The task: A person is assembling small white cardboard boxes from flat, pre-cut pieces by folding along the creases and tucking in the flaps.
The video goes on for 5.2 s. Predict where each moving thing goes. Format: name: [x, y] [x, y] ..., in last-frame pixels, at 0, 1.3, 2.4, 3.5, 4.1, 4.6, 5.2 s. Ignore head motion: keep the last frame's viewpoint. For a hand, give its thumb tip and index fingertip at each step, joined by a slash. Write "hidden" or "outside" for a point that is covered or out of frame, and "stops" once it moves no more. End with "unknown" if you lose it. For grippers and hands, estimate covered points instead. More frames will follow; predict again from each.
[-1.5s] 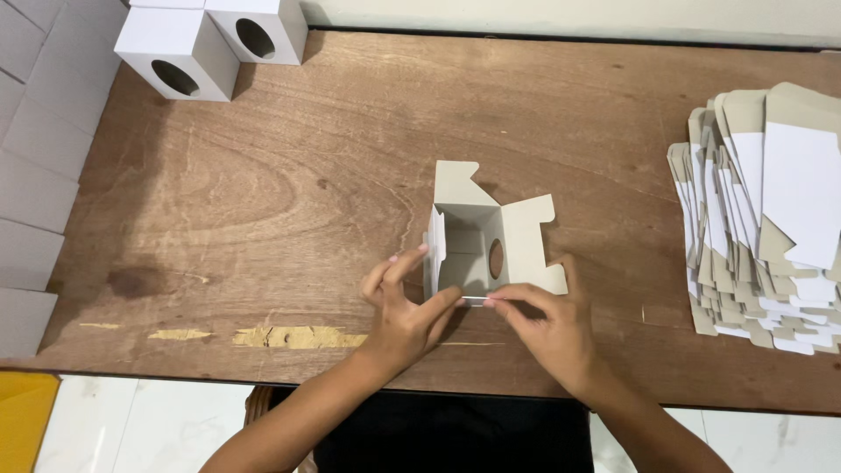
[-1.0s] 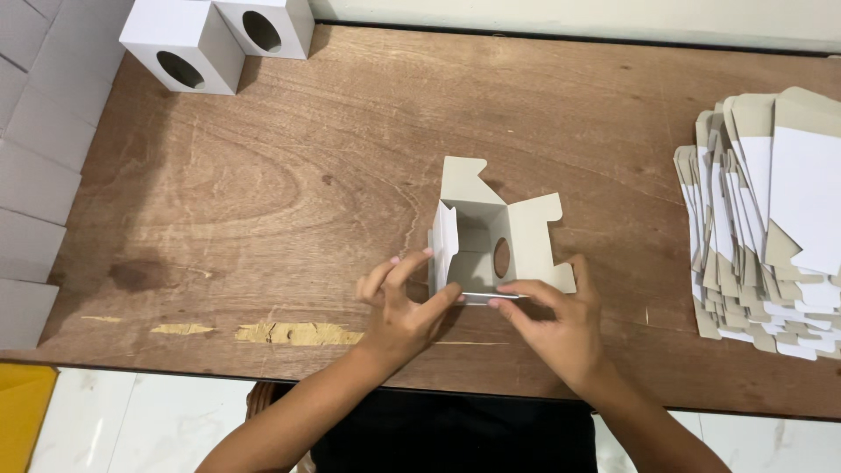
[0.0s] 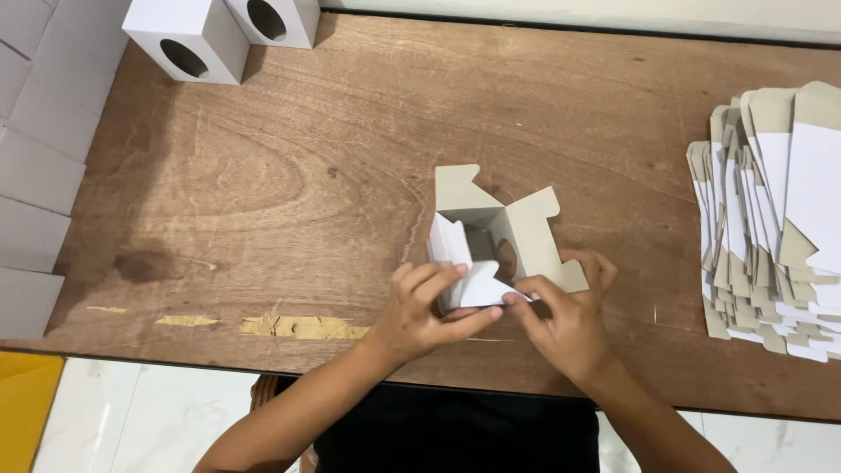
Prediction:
left hand: [483, 310]/[495, 313] [444, 272]/[461, 260] [451, 276]/[452, 273] [466, 295]/[470, 277] [472, 304]/[477, 293] [469, 303]/[473, 292] [466, 298]/[464, 289]
right hand: [508, 295]/[523, 292] [567, 287]/[569, 237] [533, 273]/[527, 267] [508, 300]/[493, 283] [502, 303]/[493, 295] [502, 301]/[497, 296] [510, 297]/[504, 292]

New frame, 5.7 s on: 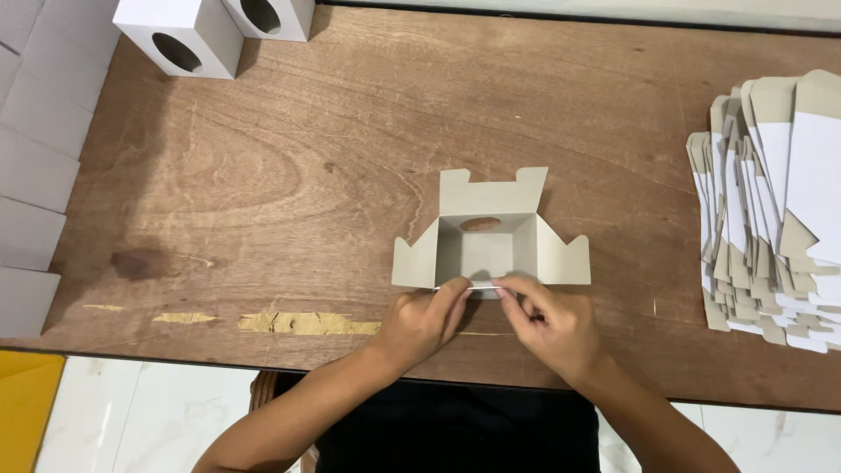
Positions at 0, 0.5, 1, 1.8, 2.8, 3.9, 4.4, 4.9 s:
white cardboard box with open flaps: [488, 248] [489, 249] [497, 252] [504, 253] [505, 253] [489, 255] [480, 254] [476, 255]

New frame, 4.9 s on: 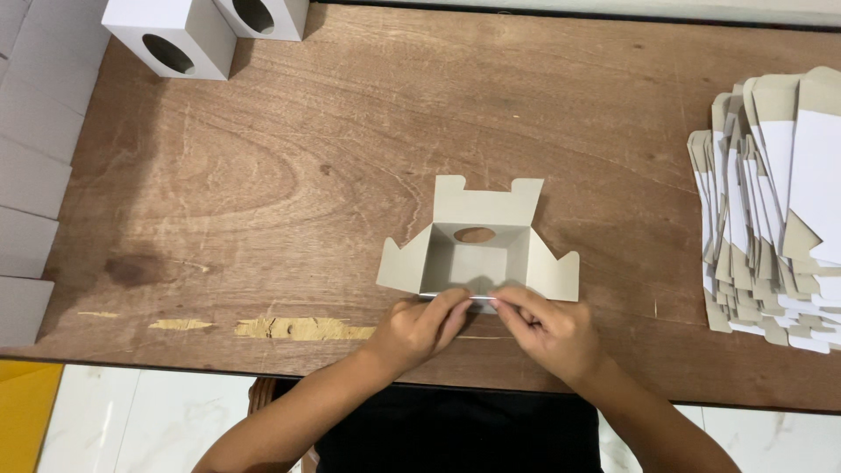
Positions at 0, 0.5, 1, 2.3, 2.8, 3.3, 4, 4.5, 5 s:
white cardboard box with open flaps: [476, 260] [474, 262] [468, 262] [463, 260] [461, 262] [464, 259] [478, 250] [487, 247] [488, 247]
left hand: [464, 303]/[468, 295] [463, 306]/[469, 298] [466, 308]/[469, 301] [463, 304]/[482, 289] [469, 307]/[477, 293] [463, 303]/[467, 292] [458, 291]/[456, 276] [455, 291]/[453, 280] [455, 293]/[447, 282]
right hand: [502, 301]/[494, 296] [500, 302]/[495, 299] [496, 307]/[489, 297] [498, 300]/[494, 287] [496, 301]/[491, 301] [504, 297]/[498, 297] [511, 288]/[507, 288] [503, 291]/[504, 275] [512, 282]/[518, 279]

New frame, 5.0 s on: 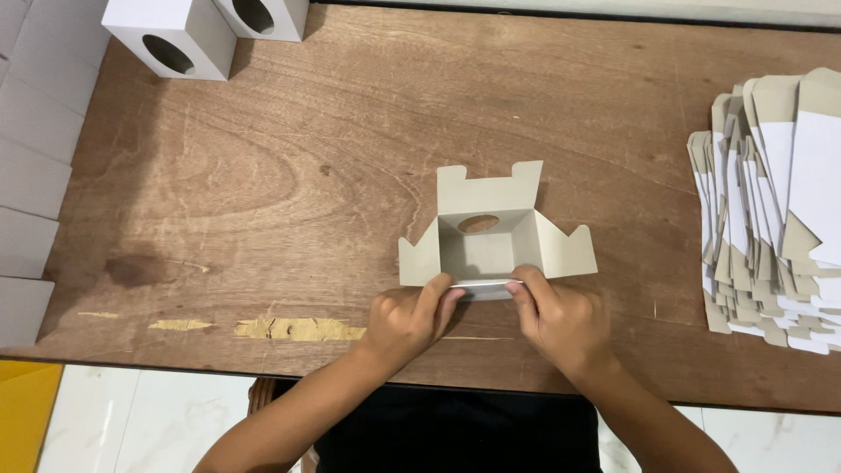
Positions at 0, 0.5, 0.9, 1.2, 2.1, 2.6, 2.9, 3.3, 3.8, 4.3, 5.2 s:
left hand: [455, 293]/[447, 282] [450, 304]/[446, 294] [445, 298]/[410, 291] [461, 308]/[460, 268] [472, 295]/[491, 278] [476, 304]/[488, 279] [475, 296]/[485, 278] [467, 285]/[469, 274] [462, 288]/[470, 283] [468, 281]/[471, 283] [455, 290]/[462, 281]
right hand: [512, 282]/[518, 280] [525, 283]/[533, 282] [519, 284]/[533, 272] [515, 297]/[541, 262] [531, 289]/[557, 261] [533, 301]/[579, 276] [551, 280]/[578, 245] [519, 289]/[511, 273] [505, 298]/[497, 294] [499, 293]/[493, 283] [502, 293]/[500, 295]

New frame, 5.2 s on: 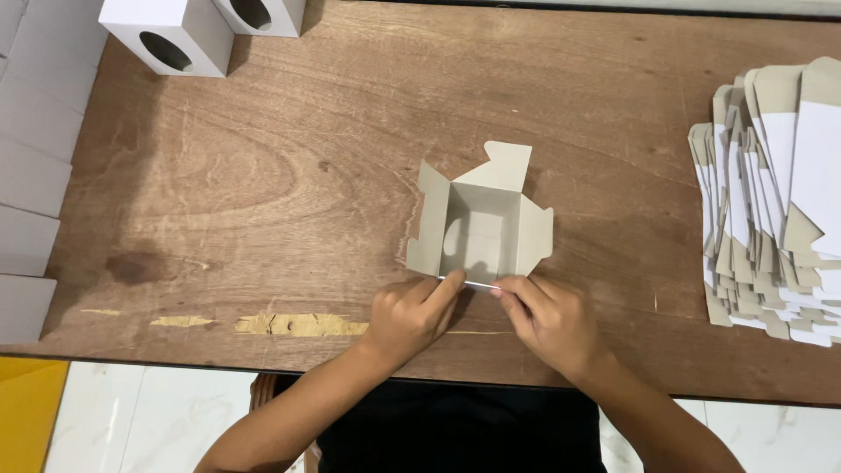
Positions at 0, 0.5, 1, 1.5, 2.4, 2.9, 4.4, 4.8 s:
left hand: [453, 285]/[460, 276] [467, 298]/[474, 291] [468, 304]/[480, 294] [466, 299]/[471, 294] [468, 288]/[468, 285] [469, 286]/[464, 280] [474, 300]/[463, 298] [469, 292]/[458, 293]
right hand: [500, 288]/[498, 290] [498, 296]/[495, 298] [490, 298]/[494, 302] [488, 298]/[492, 298] [501, 286]/[501, 289] [497, 288]/[497, 292] [484, 299]/[484, 293] [489, 294]/[491, 292]

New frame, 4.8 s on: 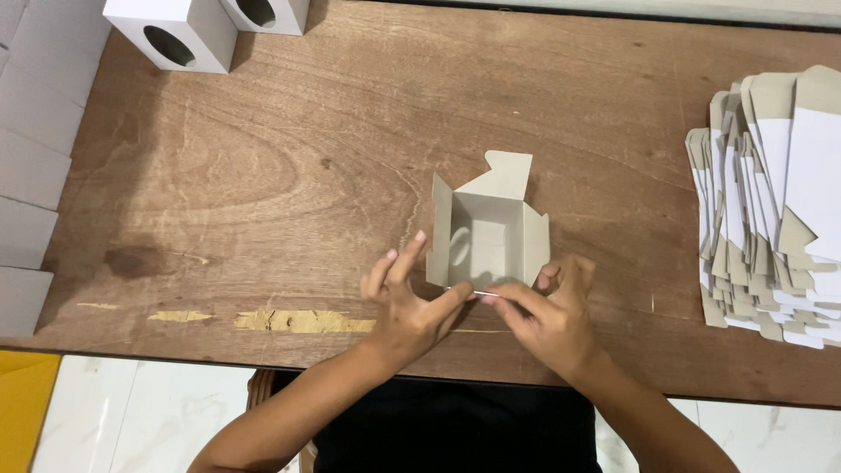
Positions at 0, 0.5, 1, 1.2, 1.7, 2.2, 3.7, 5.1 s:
white cardboard box with open flaps: [486, 240] [485, 243] [482, 242] [483, 242] [470, 246] [477, 241] [488, 237] [476, 239]
left hand: [471, 290]/[460, 290] [471, 298]/[468, 294] [467, 296]/[465, 294] [466, 296]/[468, 290] [471, 304]/[473, 298] [478, 301]/[426, 286] [458, 287]/[459, 275] [463, 283]/[438, 230]
right hand: [490, 293]/[492, 290] [489, 297]/[489, 294] [487, 298]/[495, 296] [485, 301]/[494, 295] [492, 305]/[509, 301] [502, 295]/[512, 285] [520, 295]/[519, 239] [519, 281]/[546, 275]

